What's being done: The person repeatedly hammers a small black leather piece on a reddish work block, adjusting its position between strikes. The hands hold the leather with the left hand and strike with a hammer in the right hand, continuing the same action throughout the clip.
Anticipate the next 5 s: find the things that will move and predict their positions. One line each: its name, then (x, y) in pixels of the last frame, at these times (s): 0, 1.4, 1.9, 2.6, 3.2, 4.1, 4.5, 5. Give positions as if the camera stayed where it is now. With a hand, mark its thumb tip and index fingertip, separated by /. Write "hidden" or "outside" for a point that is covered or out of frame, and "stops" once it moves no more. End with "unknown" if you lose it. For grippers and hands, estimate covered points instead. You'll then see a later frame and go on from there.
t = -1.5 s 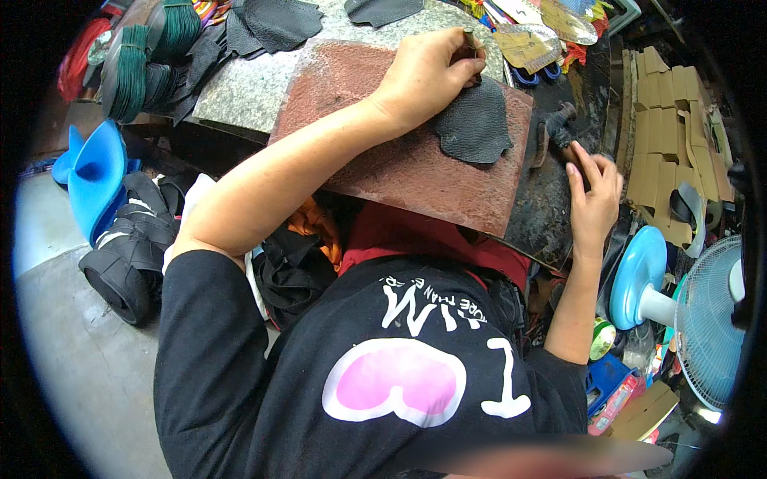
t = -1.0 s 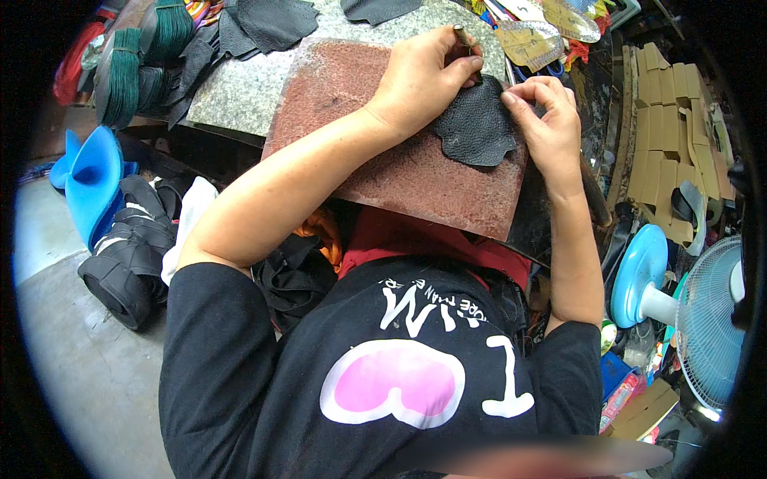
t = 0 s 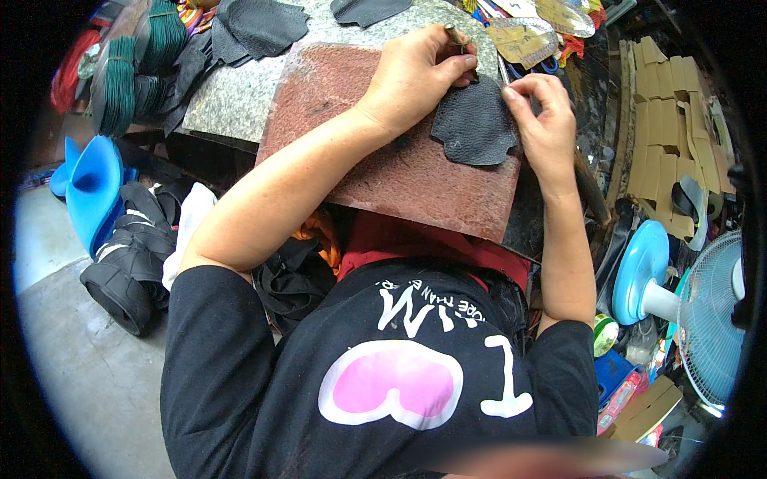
black leather piece: (475, 123) (477, 121) (478, 119) (480, 119) (480, 121) (480, 121) (485, 119) (498, 105)
wooden-handled cobbler's hammer: (587, 186) (587, 186) (587, 186) (587, 186) (588, 147) (551, 138) (573, 134) (588, 172)
small metal punch: (459, 46) (455, 45) (446, 43) (450, 40) (498, 57) (422, 5) (485, 43) (444, 29)
left hand: (473, 59)/(471, 54) (468, 60)/(460, 50) (459, 49)/(458, 48) (465, 51)/(465, 48) (492, 70)/(485, 55) (450, 17)/(443, 9) (468, 78)/(475, 49) (474, 63)/(459, 45)
right hand: (511, 92)/(517, 90) (555, 142)/(559, 140) (509, 127)/(527, 131) (510, 126)/(528, 132) (591, 160)/(602, 149) (562, 157)/(565, 130) (570, 138)/(576, 125) (535, 111)/(532, 116)

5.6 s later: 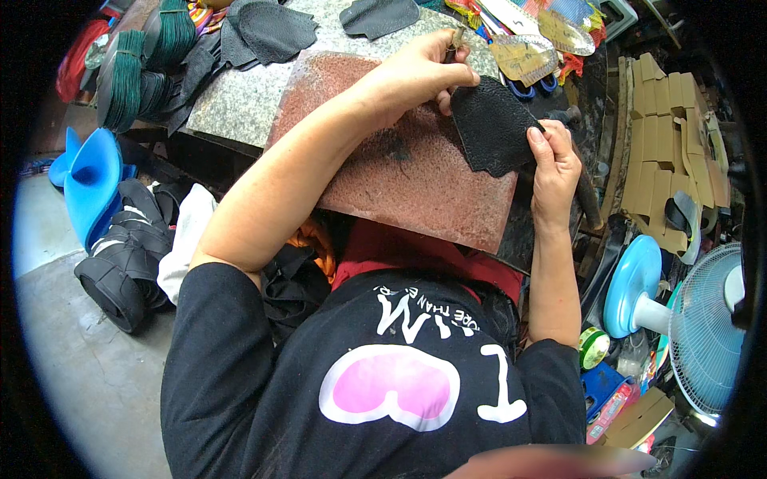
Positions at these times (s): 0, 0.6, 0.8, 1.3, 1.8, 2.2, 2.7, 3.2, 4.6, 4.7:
black leather piece: (495, 127) (483, 128) (482, 130) (477, 130) (479, 130) (485, 134) stops
wooden-handled cobbler's hammer: (585, 192) (585, 192) (585, 192) (585, 192) (585, 192) (585, 192) (609, 128) (547, 153) (573, 156) (566, 150)
small metal punch: (452, 49) (468, 46) (468, 47) (457, 54) (448, 59) (475, 62) (504, 79) (455, 52) stops
left hand: (482, 84)/(463, 67) (456, 76)/(458, 52) (456, 73)/(460, 48) (469, 63)/(467, 53) (459, 69)/(458, 65) (477, 80)/(473, 65) (487, 86)/(490, 78) (467, 60)/(468, 58) stops
right hand: (529, 132)/(527, 136) (510, 131)/(524, 135) (510, 130)/(525, 137) (507, 133)/(526, 139) (507, 132)/(525, 140) (569, 165)/(587, 146) (610, 149)/(609, 111) (553, 173)/(560, 139) (574, 168)/(584, 144) (569, 156)/(574, 141)

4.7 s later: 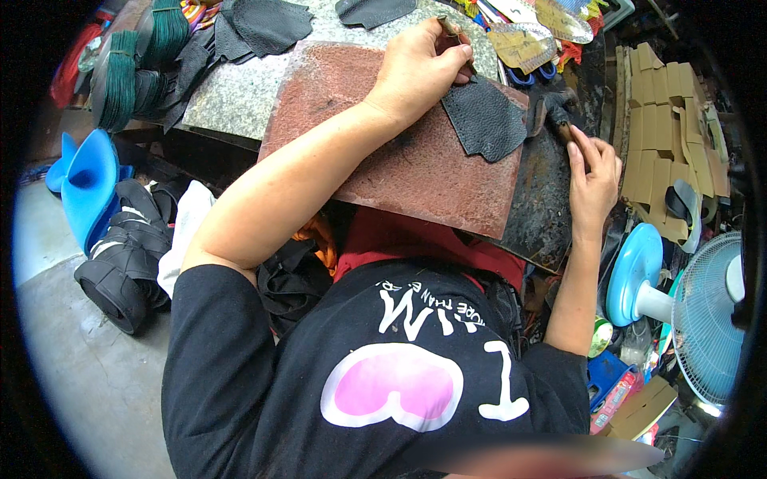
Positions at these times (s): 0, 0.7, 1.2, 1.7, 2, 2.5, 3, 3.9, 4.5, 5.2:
wooden-handled cobbler's hammer: (567, 137) (586, 180) (586, 180) (644, 136) (590, 135) (551, 145) (678, 163) (590, 185) stops
small metal punch: (455, 41) (456, 42) (464, 47) (505, 62) (509, 71) (467, 44) (516, 76) (475, 48) stops
left hand: (469, 49)/(464, 47) (470, 51)/(464, 48) (474, 63)/(468, 52) (500, 76)/(495, 62) (498, 77)/(499, 70) (477, 58)/(470, 54) (504, 82)/(504, 72) (485, 64)/(480, 53) stops
right hand: (569, 143)/(574, 128) (520, 119)/(530, 121) (525, 120)/(533, 120) (646, 159)/(637, 145) (593, 154)/(596, 118) (561, 174)/(565, 145) (651, 199)/(625, 148) (533, 121)/(540, 117) (525, 107)/(528, 108) (521, 111)/(524, 110)

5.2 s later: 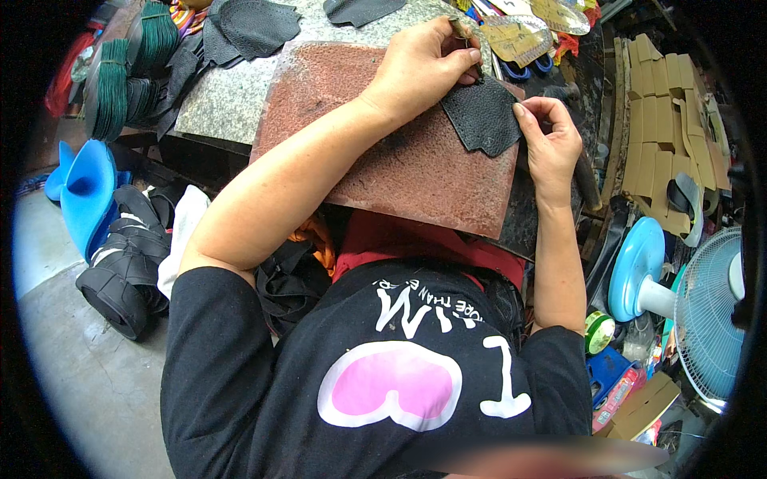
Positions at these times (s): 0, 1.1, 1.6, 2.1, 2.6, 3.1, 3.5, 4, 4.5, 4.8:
black leather piece: (483, 116) (494, 133) (494, 133) (494, 133) (494, 133) (494, 133) (494, 133) (490, 120) stops
wooden-handled cobbler's hammer: (585, 176) (592, 136) (555, 153) (728, 280) (551, 157) (725, 291) (579, 153) (584, 189) stops
small metal punch: (464, 41) (512, 70) (471, 40) (514, 67) (470, 38) (513, 62) (490, 49) (479, 48) (485, 51) (487, 52)
left hand: (477, 54)/(474, 47) (503, 78)/(499, 64) (480, 56)/(476, 50) (504, 77)/(504, 69) (484, 49)/(482, 48) (503, 76)/(506, 63) (494, 67)/(488, 55) (491, 63)/(487, 56) (497, 67)/(494, 60) (500, 71)/(497, 61)
right hand: (517, 106)/(520, 104) (597, 149)/(595, 116) (562, 176)/(571, 144) (730, 286)/(704, 231) (555, 176)/(566, 145) (740, 312)/(707, 221) (574, 166)/(583, 140) (515, 107)/(525, 109) stops

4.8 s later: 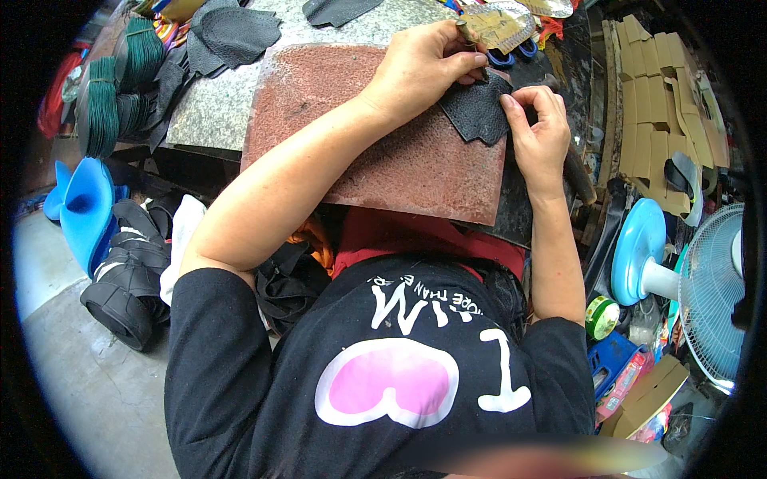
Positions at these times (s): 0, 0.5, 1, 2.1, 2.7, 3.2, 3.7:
black leather piece: (476, 109) (488, 115) (488, 115) (456, 93) (454, 97) (467, 98) (467, 98)
wooden-handled cobbler's hammer: (576, 171) (576, 171) (710, 205) (570, 154) (570, 154) (567, 135) (666, 125)
small metal punch: (467, 41) (473, 43) (521, 67) (440, 27) (444, 29) (461, 33) (496, 54)
left hand: (482, 58)/(479, 49) (484, 64)/(482, 52) (501, 75)/(502, 66) (453, 44)/(448, 35) (457, 44)/(454, 37) (465, 54)/(460, 41) (488, 61)/(484, 47)
right hand: (502, 97)/(514, 99) (545, 112)/(553, 101) (708, 218)/(689, 166) (484, 75)/(492, 78) (481, 81)/(494, 83) (561, 143)/(578, 124) (647, 141)/(626, 112)

